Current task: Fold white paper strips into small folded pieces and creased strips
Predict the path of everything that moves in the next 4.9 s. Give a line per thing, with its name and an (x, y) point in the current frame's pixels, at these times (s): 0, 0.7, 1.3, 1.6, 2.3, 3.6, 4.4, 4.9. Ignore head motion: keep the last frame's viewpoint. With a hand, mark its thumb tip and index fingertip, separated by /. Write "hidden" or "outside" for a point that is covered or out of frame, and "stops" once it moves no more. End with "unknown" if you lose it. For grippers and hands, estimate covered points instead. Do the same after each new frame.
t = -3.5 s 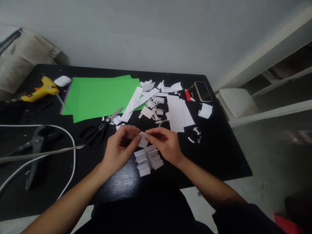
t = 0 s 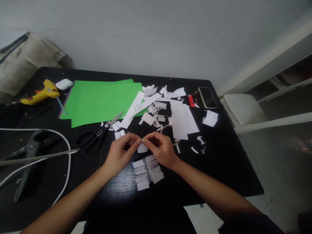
creased white paper strip: (142, 147) (142, 146) (142, 145) (141, 145) (142, 140) (139, 134) (139, 135) (141, 138)
left hand: (141, 141)/(141, 142) (140, 140)/(140, 141) (139, 140)/(140, 141) (138, 140)/(138, 142) (140, 141)/(140, 135) (133, 134)/(131, 133) (134, 137)/(130, 137) (135, 139)/(134, 141)
right hand: (142, 141)/(143, 141) (144, 139)/(143, 141) (144, 139)/(144, 140) (144, 139)/(144, 140) (146, 137)/(144, 132) (152, 130)/(146, 134) (155, 133)/(149, 125) (147, 141)/(146, 133)

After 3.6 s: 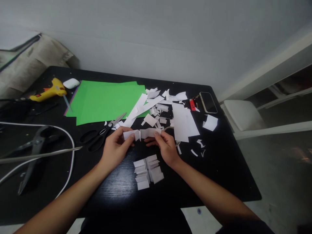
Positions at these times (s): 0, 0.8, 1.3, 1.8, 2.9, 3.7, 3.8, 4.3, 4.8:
creased white paper strip: (141, 135) (142, 135) (143, 138) (142, 139) (143, 145) stops
left hand: (135, 134)/(134, 133) (137, 137)/(133, 137) (138, 139)/(137, 141) (138, 140)/(138, 139) (142, 141)/(138, 134) (141, 144)/(135, 137) (140, 144)/(135, 141) (140, 146)/(140, 143) (140, 146)/(142, 142)
right hand: (154, 131)/(148, 134) (157, 134)/(151, 126) (149, 141)/(148, 134) (147, 144)/(146, 134) (145, 148)/(145, 143) (147, 143)/(152, 139) (148, 143)/(150, 142) (147, 145)/(147, 143) (149, 145)/(146, 142)

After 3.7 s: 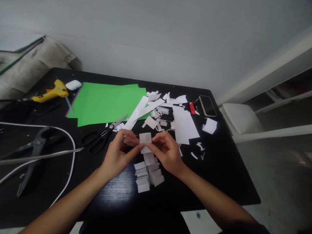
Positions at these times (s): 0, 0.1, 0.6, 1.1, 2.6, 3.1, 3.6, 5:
left hand: (142, 146)/(136, 140) (142, 146)/(137, 143) (141, 148)/(141, 145) (141, 149)/(144, 144) (142, 148)/(146, 147) (142, 149)/(145, 146) (141, 150)/(145, 148) (138, 146)/(137, 146)
right hand: (149, 146)/(153, 142) (149, 146)/(151, 144) (149, 147)/(148, 145) (150, 147)/(148, 144) (151, 146)/(147, 145) (151, 146)/(147, 146) (152, 146)/(148, 146) (151, 146)/(150, 144)

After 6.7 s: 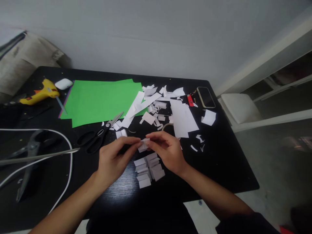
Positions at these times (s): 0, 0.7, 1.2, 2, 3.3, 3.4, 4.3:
creased white paper strip: (144, 144) (144, 145) (143, 145) (143, 148) (142, 146) (140, 145) (139, 149)
right hand: (146, 143)/(147, 137) (146, 143)/(148, 137) (145, 144)/(147, 138) (144, 143)/(144, 142) (147, 140)/(144, 142) (145, 142)/(144, 143) (143, 148)/(142, 145)

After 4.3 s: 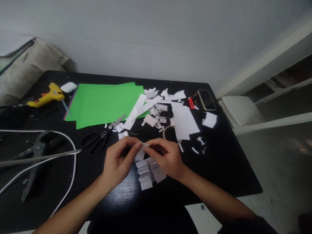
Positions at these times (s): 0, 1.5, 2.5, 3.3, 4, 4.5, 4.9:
creased white paper strip: (141, 151) (145, 152) (148, 141) (144, 144) (148, 137) (148, 140) (145, 140)
left hand: (140, 144)/(141, 145) (139, 140)/(142, 141) (144, 148)/(144, 144) (142, 142)/(139, 138) (143, 145)/(139, 139) (143, 147)/(141, 148) (144, 145)/(139, 139)
right hand: (145, 149)/(144, 146) (147, 142)/(149, 143) (152, 136)/(151, 134) (148, 141)/(146, 141) (152, 138)/(153, 132) (152, 140)/(155, 131) (150, 142)/(153, 131)

